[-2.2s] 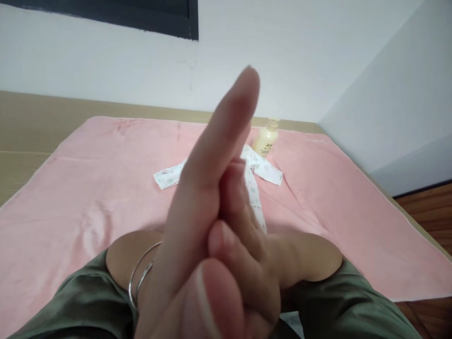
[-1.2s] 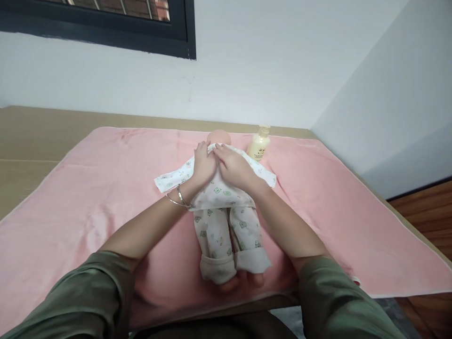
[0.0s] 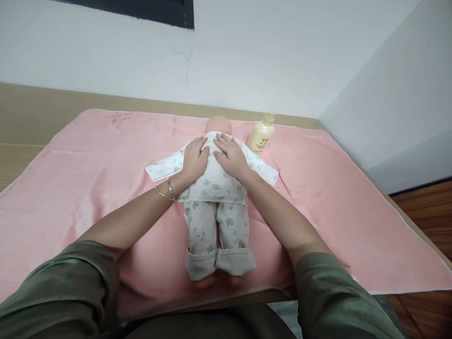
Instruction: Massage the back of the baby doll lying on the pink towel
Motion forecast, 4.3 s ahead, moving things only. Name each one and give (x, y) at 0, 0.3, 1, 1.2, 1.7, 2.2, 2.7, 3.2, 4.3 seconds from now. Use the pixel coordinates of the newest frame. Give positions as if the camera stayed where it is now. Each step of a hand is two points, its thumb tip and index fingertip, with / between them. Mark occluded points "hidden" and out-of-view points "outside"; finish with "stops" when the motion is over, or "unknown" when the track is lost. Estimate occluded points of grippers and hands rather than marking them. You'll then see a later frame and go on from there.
left hand: (206, 146)/(210, 139) (206, 147)/(210, 139) (205, 147)/(211, 141) (206, 147)/(210, 140) (210, 148)/(203, 130) (218, 129)/(220, 122) (216, 119)/(219, 116) (215, 126)/(218, 123) (212, 143)/(212, 147)
right hand: (216, 151)/(212, 139) (211, 158)/(214, 142) (210, 157)/(205, 144) (217, 149)/(219, 135) (213, 154)/(202, 144) (249, 122)/(245, 105) (214, 145)/(214, 131) (221, 141)/(218, 130) (221, 147)/(227, 145)

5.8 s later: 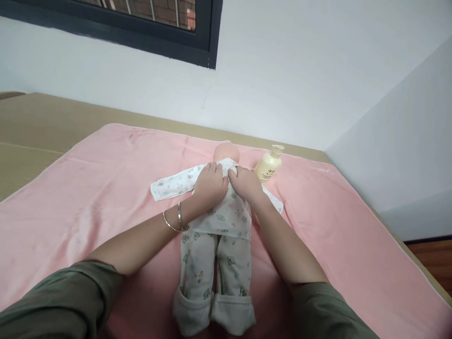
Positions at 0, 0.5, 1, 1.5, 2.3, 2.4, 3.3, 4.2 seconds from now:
left hand: (224, 174)/(223, 172) (220, 169)/(217, 171) (219, 169)/(217, 171) (220, 170)/(217, 170) (217, 176)/(220, 180) (217, 173)/(218, 177) (216, 169)/(216, 173) (222, 179)/(221, 185)
right hand: (231, 169)/(234, 173) (229, 169)/(233, 171) (231, 169)/(233, 171) (230, 169)/(233, 171) (226, 176)/(226, 173) (226, 176)/(225, 174) (228, 179)/(227, 181) (230, 173)/(229, 176)

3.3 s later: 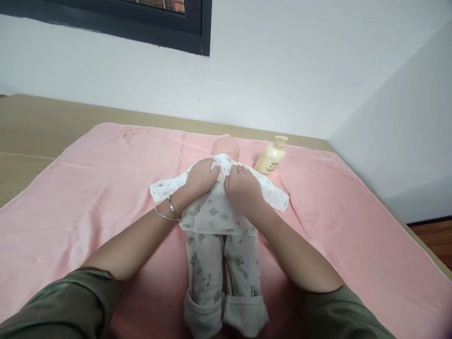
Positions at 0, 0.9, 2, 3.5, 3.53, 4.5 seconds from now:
left hand: (216, 166)/(217, 170) (224, 176)/(223, 182) (221, 175)/(223, 174) (219, 168)/(218, 163) (219, 168)/(218, 163) (220, 175)/(220, 176)
right hand: (230, 175)/(229, 177) (232, 169)/(231, 172) (231, 166)/(229, 166) (227, 168)/(229, 158) (227, 168)/(229, 158) unknown

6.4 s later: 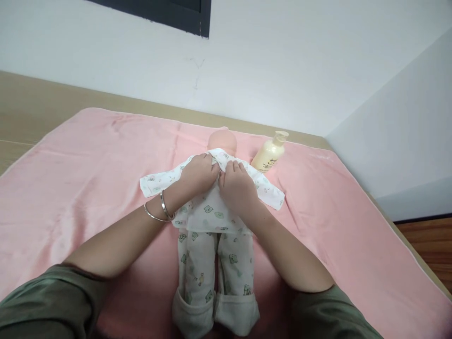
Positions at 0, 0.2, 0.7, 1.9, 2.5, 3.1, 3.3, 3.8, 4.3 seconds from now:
left hand: (212, 166)/(212, 173) (215, 169)/(214, 174) (214, 163)/(214, 171) (213, 164)/(218, 165) (214, 164)/(219, 164) (221, 152)/(227, 148) (252, 129)/(261, 133) (264, 115)/(276, 123) (250, 132)/(259, 138)
right hand: (224, 172)/(220, 172) (227, 165)/(225, 170) (224, 169)/(224, 165) (226, 166)/(220, 153) (228, 166)/(219, 152) (263, 142)/(254, 123) (291, 130)/(291, 107) (274, 135)/(270, 133) (264, 135)/(275, 130)

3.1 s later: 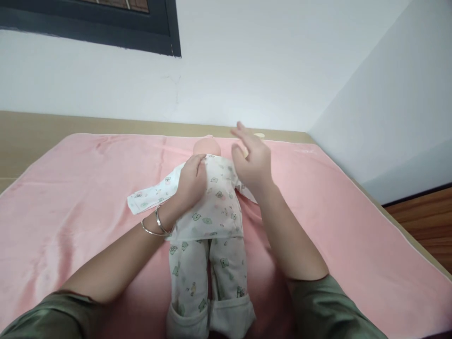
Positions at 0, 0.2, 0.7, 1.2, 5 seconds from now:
left hand: (201, 160)/(208, 155) (225, 135)/(237, 137) (236, 120)/(251, 126) (224, 138)/(236, 142) unknown
right hand: (236, 145)/(226, 129) (261, 131)/(259, 110) (250, 137)/(247, 136) (241, 138)/(251, 132) (213, 208)/(208, 124)

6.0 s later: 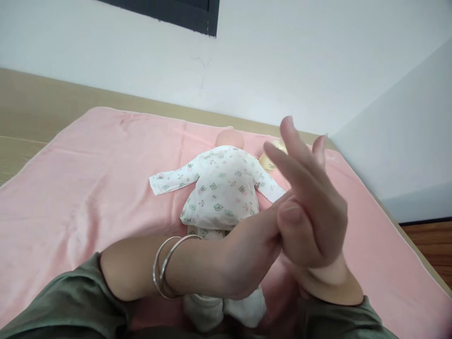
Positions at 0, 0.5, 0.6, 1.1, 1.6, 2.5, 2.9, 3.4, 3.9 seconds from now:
right hand: (285, 205)/(260, 139) (237, 166)/(228, 144) (229, 170)/(219, 154) (232, 162)/(228, 150) (223, 178)/(218, 161) (230, 164)/(232, 150) (230, 165)/(226, 151) (225, 171)/(219, 154) (231, 170)/(234, 157)

